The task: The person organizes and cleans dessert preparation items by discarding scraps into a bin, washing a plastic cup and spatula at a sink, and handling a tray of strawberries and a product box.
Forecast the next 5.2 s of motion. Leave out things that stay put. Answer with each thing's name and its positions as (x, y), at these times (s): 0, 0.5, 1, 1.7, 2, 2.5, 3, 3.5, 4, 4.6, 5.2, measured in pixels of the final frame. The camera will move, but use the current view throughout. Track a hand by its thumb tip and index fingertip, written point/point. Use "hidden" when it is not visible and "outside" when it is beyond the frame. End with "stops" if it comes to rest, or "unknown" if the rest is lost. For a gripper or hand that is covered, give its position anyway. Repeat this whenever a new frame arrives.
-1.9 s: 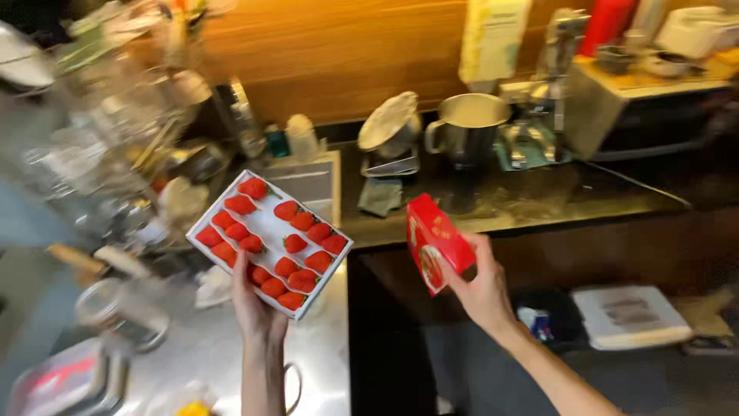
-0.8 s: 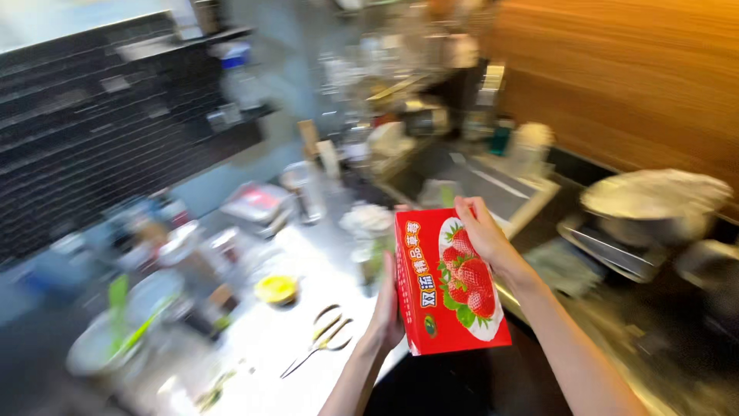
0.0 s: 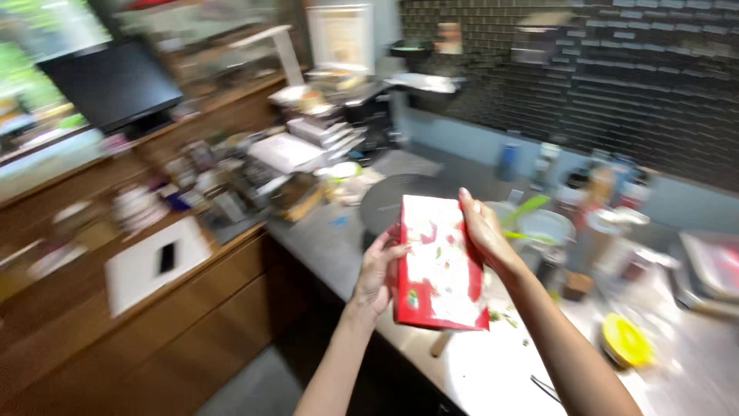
red strawberry box lid: (441, 262) (353, 354) (219, 413) outside outside outside (187, 289) (215, 216) (161, 218) (74, 204) (50, 188)
left hand: (410, 249)/(400, 226) (300, 354)/(289, 352) outside outside outside outside (146, 343)/(148, 338) (169, 237)/(175, 240) (103, 222)/(104, 229) (25, 210)/(33, 216) (11, 194)/(10, 200)
right hand: (459, 193)/(453, 215) (309, 286)/(320, 303) (260, 305)/(259, 326) (190, 334)/(192, 357) (165, 344)/(176, 374) (192, 323)/(200, 350) (241, 234)/(242, 247) (245, 175)/(246, 189) (160, 183)/(174, 193) (70, 173)/(87, 180) (47, 161)/(64, 165)

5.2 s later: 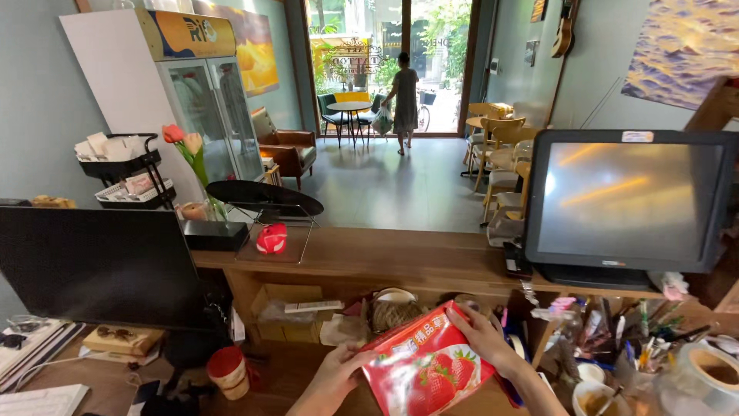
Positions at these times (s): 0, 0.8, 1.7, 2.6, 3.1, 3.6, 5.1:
red strawberry box lid: (425, 365) (386, 348) (389, 341) (397, 344) (433, 326) (449, 309) (409, 271)
left hand: (377, 352)/(370, 354) (330, 317)/(329, 312) (343, 299)/(345, 303) (347, 294)/(350, 301) (480, 169)/(487, 141) (588, 272)/(601, 267) (363, 238)/(362, 243)
right hand: (449, 312)/(453, 309) (418, 312)/(429, 305) (438, 315)/(450, 312) (436, 310)/(454, 310) (475, 307)/(474, 313) (510, 298)/(509, 304) (443, 239)/(444, 248)

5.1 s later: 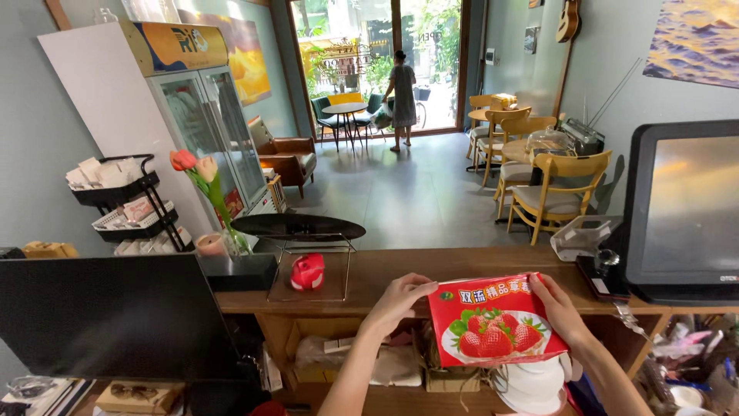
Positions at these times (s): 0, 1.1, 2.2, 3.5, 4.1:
red strawberry box lid: (495, 320) (490, 282) (477, 304) (504, 346) outside
left hand: (436, 285)/(431, 288) (431, 270)/(434, 268) (427, 272)/(429, 277) (497, 387)/(490, 374) outside
right hand: (530, 276)/(527, 284) (514, 242)/(507, 248) (503, 269)/(502, 275) (547, 385)/(542, 369) outside

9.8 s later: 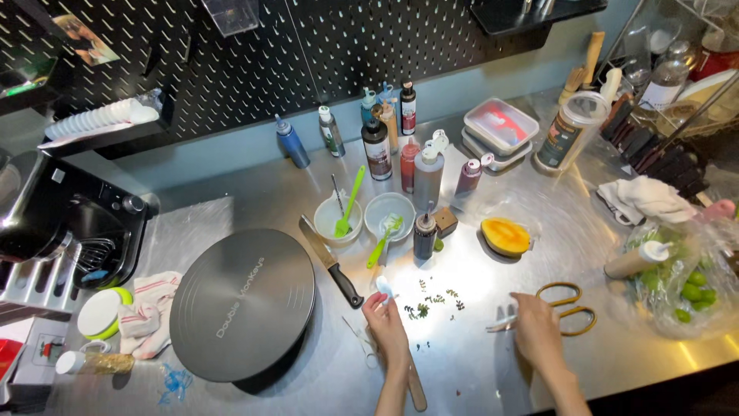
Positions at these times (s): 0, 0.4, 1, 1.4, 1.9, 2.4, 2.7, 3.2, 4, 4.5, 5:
metal offset spatula with wooden handle: (409, 367) (409, 367) (403, 343) (510, 316) (507, 288) outside outside outside outside outside outside
large yellow-handled scissors: (551, 313) (562, 298) (588, 292) (588, 292) (588, 292) hidden hidden hidden hidden hidden hidden
small silver scissors: (365, 342) (365, 342) (354, 338) (435, 337) (502, 338) hidden hidden hidden hidden hidden hidden
left hand: (384, 300)/(375, 297) (426, 361)/(404, 356) (368, 348)/(359, 354) (437, 345)/(439, 346) (452, 302)/(463, 295) outside unknown
right hand: (523, 324)/(510, 295) (558, 316)/(562, 291) (405, 372)/(418, 364) (500, 355)/(508, 351) (536, 307)/(528, 285) outside outside outside/(708, 405) outside outside outside

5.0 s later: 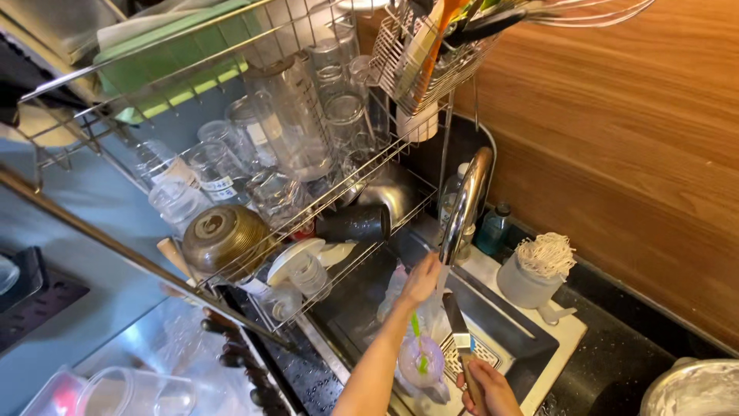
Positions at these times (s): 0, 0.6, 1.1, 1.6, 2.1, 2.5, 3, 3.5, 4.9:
metal offset spatula with wooden handle: (461, 337) (451, 372) (459, 373) (467, 371) (471, 354) (460, 371) (469, 380) (466, 372) (464, 364)
left hand: (438, 269)/(440, 255) (424, 321)/(426, 327) (430, 316)/(429, 331) (441, 327)/(438, 323) (446, 321)/(444, 316) (434, 321)/(432, 327) (447, 335)/(441, 335) (437, 330)/(443, 329) (448, 320)/(450, 320)
right hand: (469, 362)/(463, 365) (465, 389)/(459, 392) (470, 391)/(467, 398) (477, 389)/(472, 396) (480, 369)/(476, 379) (472, 387)/(468, 393) (481, 396)/(476, 410) (483, 389)/(475, 396) (473, 376)/(476, 399)

